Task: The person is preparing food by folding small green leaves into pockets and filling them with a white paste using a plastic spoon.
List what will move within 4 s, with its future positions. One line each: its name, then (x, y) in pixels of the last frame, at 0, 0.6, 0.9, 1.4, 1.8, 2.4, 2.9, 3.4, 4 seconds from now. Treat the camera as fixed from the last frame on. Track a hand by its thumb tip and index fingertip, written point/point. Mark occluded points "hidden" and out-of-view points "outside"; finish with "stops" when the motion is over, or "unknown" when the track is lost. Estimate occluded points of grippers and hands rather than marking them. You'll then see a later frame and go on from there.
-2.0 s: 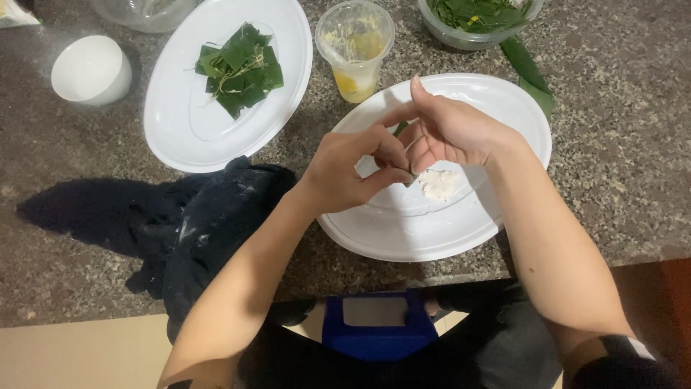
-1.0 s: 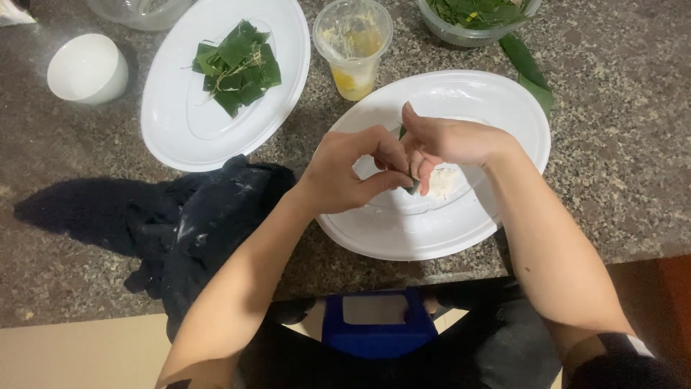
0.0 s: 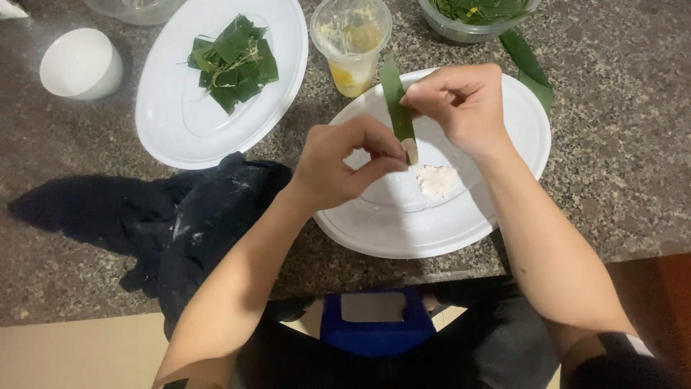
green leaf strip with white paste: (399, 113) (382, 119) (380, 116) (377, 112) (380, 108) (364, 99) (350, 95) (370, 103) (401, 127)
left hand: (404, 161)/(396, 155) (373, 112)/(355, 105) (372, 111)/(353, 103) (369, 107)/(351, 102) (368, 112)/(375, 147) (384, 133)/(387, 89) (378, 121)/(370, 130) (375, 110)/(372, 104) (375, 112)/(376, 101)
right hand: (412, 87)/(410, 103) (384, 129)/(398, 118) (384, 134)/(397, 114) (381, 137)/(395, 92) (388, 123)/(402, 82) (390, 132)/(395, 95) (376, 133)/(380, 104) (376, 126)/(381, 108) (377, 119)/(378, 104)

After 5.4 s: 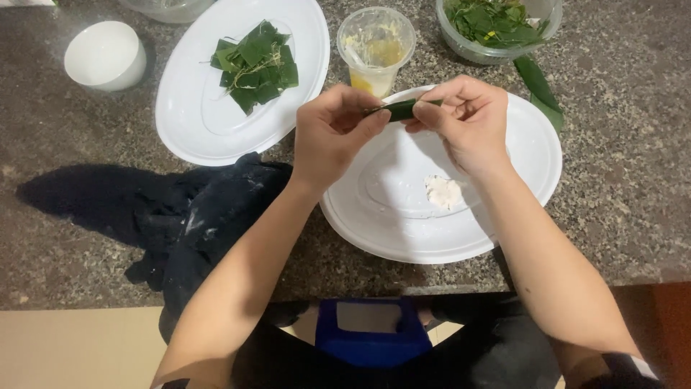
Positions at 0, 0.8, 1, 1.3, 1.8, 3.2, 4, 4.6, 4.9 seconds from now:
green leaf strip with white paste: (402, 110) (399, 117) (396, 120) (397, 120) (389, 115) (380, 117) (373, 130) stops
pile of tied green leaf packets: (255, 67) (255, 67) (255, 67) (255, 67) (255, 67) (255, 67) (255, 67) (272, 51) (271, 52)
left hand: (387, 115)/(380, 104) (391, 123)/(387, 108) (394, 127)/(392, 109) (394, 127)/(387, 115) (389, 123)/(383, 111) (390, 120)/(377, 105) (265, 51)/(250, 35) (290, 60)/(265, 45) (295, 64)/(265, 33)
right hand: (415, 110)/(424, 99) (411, 112)/(425, 106) (409, 117)/(419, 107) (412, 112)/(433, 87) (404, 109)/(403, 97) (400, 116)/(399, 110) (389, 127)/(392, 120) stops

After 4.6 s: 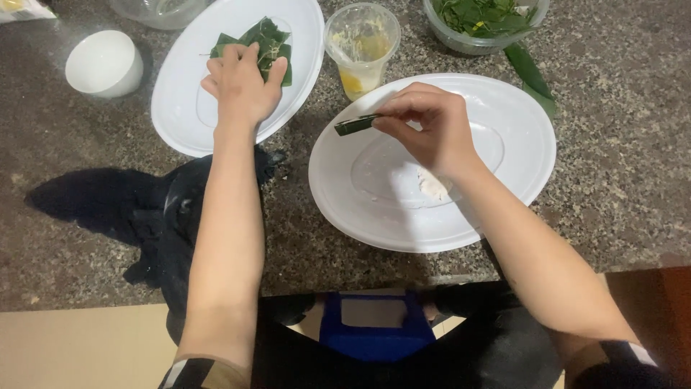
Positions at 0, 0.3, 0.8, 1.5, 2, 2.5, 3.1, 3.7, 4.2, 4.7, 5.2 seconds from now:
green leaf strip with white paste: (360, 124) (360, 124) (360, 125) (359, 127) (359, 128) (365, 120) (379, 99) (396, 88) (396, 82) (389, 86) (387, 88)
pile of tied green leaf packets: (258, 51) (257, 51) (256, 51) (254, 48) (256, 45) (267, 52) (240, 57) (240, 57) (253, 60) (249, 67) (250, 68)
left hand: (280, 59)/(257, 46) (286, 63)/(256, 34) (294, 69)/(256, 42) (294, 64)/(252, 33) (294, 56)/(244, 25) (237, 18)/outside (332, 89)/(299, 35) (206, 75)/(192, 72) (191, 57)/(199, 58) (168, 18)/(171, 24) (173, 39)/(156, 18)
right hand: (374, 121)/(375, 115) (374, 121)/(376, 115) (374, 122)/(375, 116) (372, 124)/(373, 118) (373, 125)/(375, 117) (379, 115)/(386, 114) (397, 98)/(402, 100) (412, 85)/(412, 86) (414, 80)/(412, 82) (407, 84)/(407, 85) (405, 86)/(405, 89)

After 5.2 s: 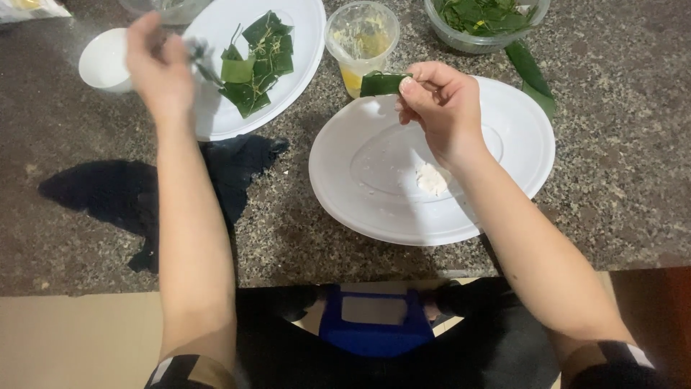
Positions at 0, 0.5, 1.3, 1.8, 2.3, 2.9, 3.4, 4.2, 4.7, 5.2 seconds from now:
green leaf strip with white paste: (384, 84) (393, 79) (391, 80) (392, 79) (390, 81) (391, 79) (380, 104) (398, 85) (410, 71) (409, 99)
pile of tied green leaf packets: (254, 65) (264, 63) (244, 71) (256, 66) (255, 68) (240, 75) stops
small bunch of tied leaf packets: hidden hidden hidden hidden hidden outside (299, 8) (401, 109) (399, 123) (391, 116)
left hand: (180, 37)/(164, 16) (254, 54)/(239, 48) outside (255, 74)/(247, 68) (271, 98)/(256, 78) (210, 7)/outside (319, 18)/(304, 39) (413, 119)/(448, 76) (392, 129)/(377, 97) (381, 102)/(373, 57)
right hand: (403, 83)/(402, 85) (412, 79)/(412, 80) (409, 81)/(407, 79) (410, 80)/(408, 81) (408, 81)/(407, 81) (410, 80)/(408, 78) (400, 97)/(401, 95) (416, 95)/(415, 93) (435, 69)/(440, 81) (428, 90)/(425, 87)

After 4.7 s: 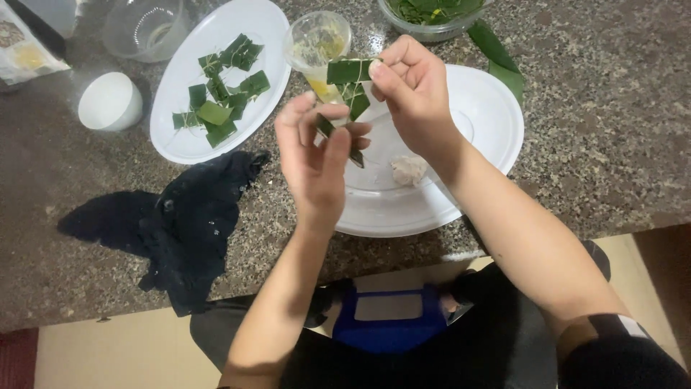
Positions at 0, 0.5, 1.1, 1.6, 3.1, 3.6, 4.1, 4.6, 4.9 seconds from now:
green leaf strip with white paste: (352, 71) (354, 97) (363, 97) (373, 116) (358, 74) (363, 74) (367, 74) (362, 83) (346, 78)
small bunch of tied leaf packets: (348, 121) (338, 115) (340, 115) (347, 123) (336, 102) (306, 89) (329, 100) (341, 112) (339, 107)
left hand: (339, 128)/(318, 101) (323, 104)/(307, 65) (334, 111)/(333, 89) (346, 111)/(326, 83) (313, 97)/(326, 70) (283, 87)/(292, 59) (310, 91)/(326, 82) (344, 105)/(309, 56) (324, 96)/(324, 74)
right hand: (374, 66)/(383, 76) (368, 86)/(368, 83) (367, 92)/(365, 73) (367, 104)/(363, 91) (358, 80)/(367, 67) (358, 79)/(381, 80) (361, 81)/(378, 75) (352, 89)/(359, 79) (355, 88)/(358, 69)

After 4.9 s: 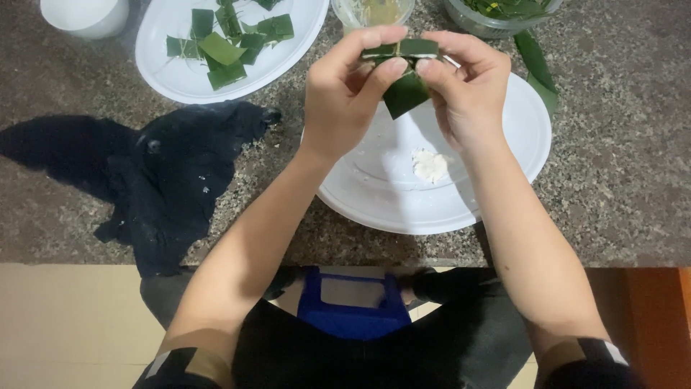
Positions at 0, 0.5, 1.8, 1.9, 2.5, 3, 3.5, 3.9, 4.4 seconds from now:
green leaf strip with white paste: (419, 49) (424, 34) hidden hidden hidden hidden hidden hidden hidden
pile of tied green leaf packets: (229, 39) (229, 39) (243, 26) (236, 28) (246, 15) (252, 8) stops
small bunch of tied leaf packets: (399, 80) (400, 63) hidden hidden hidden hidden hidden hidden hidden
left hand: (398, 62)/(400, 36) (389, 57)/(397, 34) outside outside (235, 65)/outside (238, 49)/(200, 1) outside (338, 55)/(334, 48) (388, 141)/(376, 132)
right hand: (421, 62)/(426, 42) (446, 43)/(444, 48) (502, 32)/(481, 17) (513, 25)/(491, 13) (537, 16)/(506, 9) (546, 14)/(513, 8) outside (622, 9)/outside outside

